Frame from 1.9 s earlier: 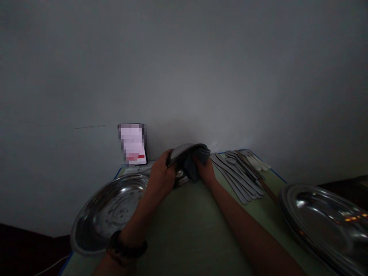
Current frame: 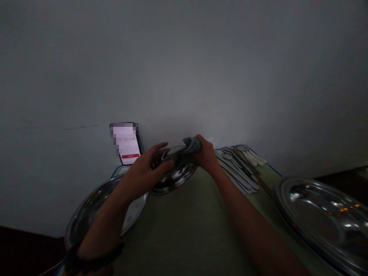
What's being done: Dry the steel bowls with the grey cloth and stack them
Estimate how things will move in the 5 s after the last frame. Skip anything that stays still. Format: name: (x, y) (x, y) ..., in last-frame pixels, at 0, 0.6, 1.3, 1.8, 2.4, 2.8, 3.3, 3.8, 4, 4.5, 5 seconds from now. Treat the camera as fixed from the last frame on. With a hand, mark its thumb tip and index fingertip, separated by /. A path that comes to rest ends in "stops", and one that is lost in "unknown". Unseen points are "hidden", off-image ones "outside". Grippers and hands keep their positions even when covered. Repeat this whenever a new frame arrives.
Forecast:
small steel bowl: (174, 169) (174, 169) (178, 166) (179, 165) (179, 165) (178, 163) (182, 164) (178, 173) (178, 170) (181, 162) (175, 177)
grey cloth: (190, 146) (191, 159) (192, 158) (196, 158) (188, 153) (194, 160) (201, 141) (186, 153) (193, 148) (196, 149) (182, 152)
left hand: (173, 160)/(169, 145) (168, 157)/(169, 148) (170, 160)/(175, 145) (173, 159)/(169, 149) (175, 164)/(176, 149) (173, 160)/(173, 148) (177, 160)/(170, 143) (179, 163)/(177, 150) (177, 159)/(175, 148) (179, 161)/(172, 143) (176, 165)/(180, 154)
right hand: (188, 150)/(192, 147) (187, 154)/(189, 151) (186, 156)/(190, 152) (191, 154)/(193, 151) (192, 149)/(193, 150) (190, 155)/(190, 153) (199, 142)/(203, 140) (190, 148)/(189, 147) (191, 152)/(194, 147) (191, 149)/(198, 148) (188, 148)/(187, 147)

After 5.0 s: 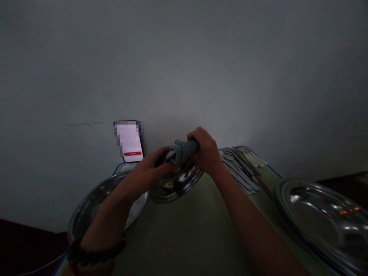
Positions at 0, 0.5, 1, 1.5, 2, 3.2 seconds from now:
small steel bowl: (177, 175) (170, 143) (182, 170) (178, 161) (172, 146) hidden
grey cloth: (183, 151) (187, 145) (195, 139) (200, 138) (185, 146) (207, 145)
left hand: (178, 163)/(182, 153) (161, 146)/(159, 132) (174, 167)/(177, 148) (175, 154)/(179, 145) (163, 137)/(166, 135) unknown
right hand: (190, 147)/(189, 146) (183, 145)/(191, 144) (189, 144)/(197, 140) (194, 140)/(201, 137) (184, 151)/(188, 147) (189, 140)/(193, 137)

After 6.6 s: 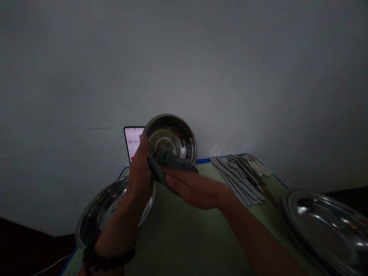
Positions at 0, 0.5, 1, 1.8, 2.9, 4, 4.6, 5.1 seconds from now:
small steel bowl: (169, 147) (184, 157) (165, 142) (177, 146) (179, 154) (180, 184) (183, 171) (181, 181)
grey cloth: (170, 165) (207, 139) (174, 160) (190, 148) (199, 145) (191, 152) (202, 152) (195, 151)
left hand: (147, 134)/(162, 135) (161, 140)/(175, 141) (139, 131)/(156, 131) (164, 153)/(159, 142) (157, 140)/(169, 144) (177, 165)/(182, 167) (172, 161)/(174, 150) (181, 159)/(187, 154)
right hand: (164, 177)/(153, 164) (188, 157)/(187, 139) (162, 179)/(160, 163) (190, 154)/(202, 138) (198, 144)/(196, 152) (193, 153)/(194, 150) (201, 154)/(200, 154) (195, 152)/(196, 155)

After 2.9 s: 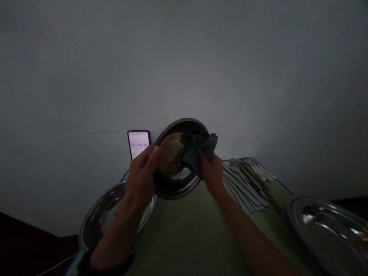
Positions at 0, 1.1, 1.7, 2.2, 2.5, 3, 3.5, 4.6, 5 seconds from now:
small steel bowl: (180, 158) (180, 188) (184, 176) (181, 186) (177, 150) (183, 180) (181, 147) (178, 159) (185, 178)
grey cloth: (200, 150) (192, 157) (203, 156) (196, 155) (199, 155) (197, 157) (204, 152) stops
left hand: (157, 146)/(170, 149) (177, 169)/(182, 172) (172, 165)/(175, 154) (181, 164)/(187, 159) (164, 145)/(170, 140) (181, 172)/(184, 162) (167, 146)/(174, 138) unknown
right hand: (199, 148)/(197, 156) (194, 157)/(195, 155) (201, 158)/(201, 158) (195, 156)/(197, 159) (196, 151)/(195, 154) (200, 160)/(197, 156) (202, 147)/(199, 150) (197, 153)/(197, 154) (200, 156)/(204, 155)

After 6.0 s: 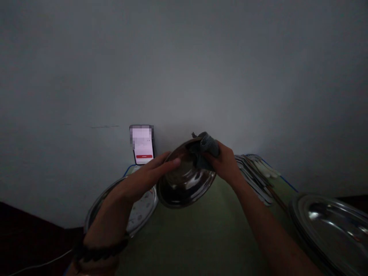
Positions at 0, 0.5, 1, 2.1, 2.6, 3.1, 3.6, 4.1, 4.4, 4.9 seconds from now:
small steel bowl: (186, 173) (188, 148) (187, 172) (186, 154) (202, 165) (181, 145) (166, 141) (185, 153) (197, 188) (184, 147)
grey cloth: (206, 149) (210, 148) (209, 144) (212, 140) (194, 164) (173, 159) (172, 162) (213, 135) (209, 144) (207, 147)
left hand: (180, 161)/(187, 161) (178, 147)/(182, 143) unknown
right hand: (204, 153)/(204, 150) (206, 146)/(203, 153) (205, 149)/(207, 146) (206, 145)/(219, 133) (191, 150)/(191, 139) (172, 171)/(165, 155) (173, 175)/(160, 162) (205, 146)/(223, 118) (206, 148)/(209, 133) (201, 144)/(199, 150)

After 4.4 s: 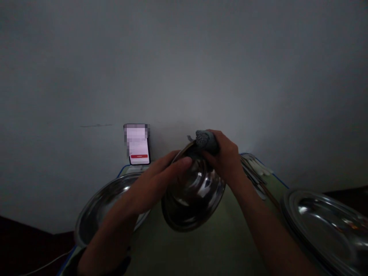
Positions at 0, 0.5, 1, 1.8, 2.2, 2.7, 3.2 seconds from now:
small steel bowl: (193, 186) (179, 146) (180, 179) (189, 146) (183, 182) (177, 153) (179, 172)
grey cloth: (204, 143) (202, 146) (198, 148) (193, 165) (201, 147) (207, 143) (203, 145)
left hand: (189, 158)/(197, 154) (170, 145)/(172, 134) (167, 163)/(172, 159) (179, 154)/(173, 142) (165, 153)/(170, 142) (163, 139)/(164, 135) (171, 158)/(177, 153)
right hand: (201, 147)/(204, 131) (196, 143)/(194, 149) (195, 152)/(197, 137) (190, 153)/(187, 154) (201, 153)/(197, 149) (202, 141)/(201, 142) (200, 149)/(202, 148)

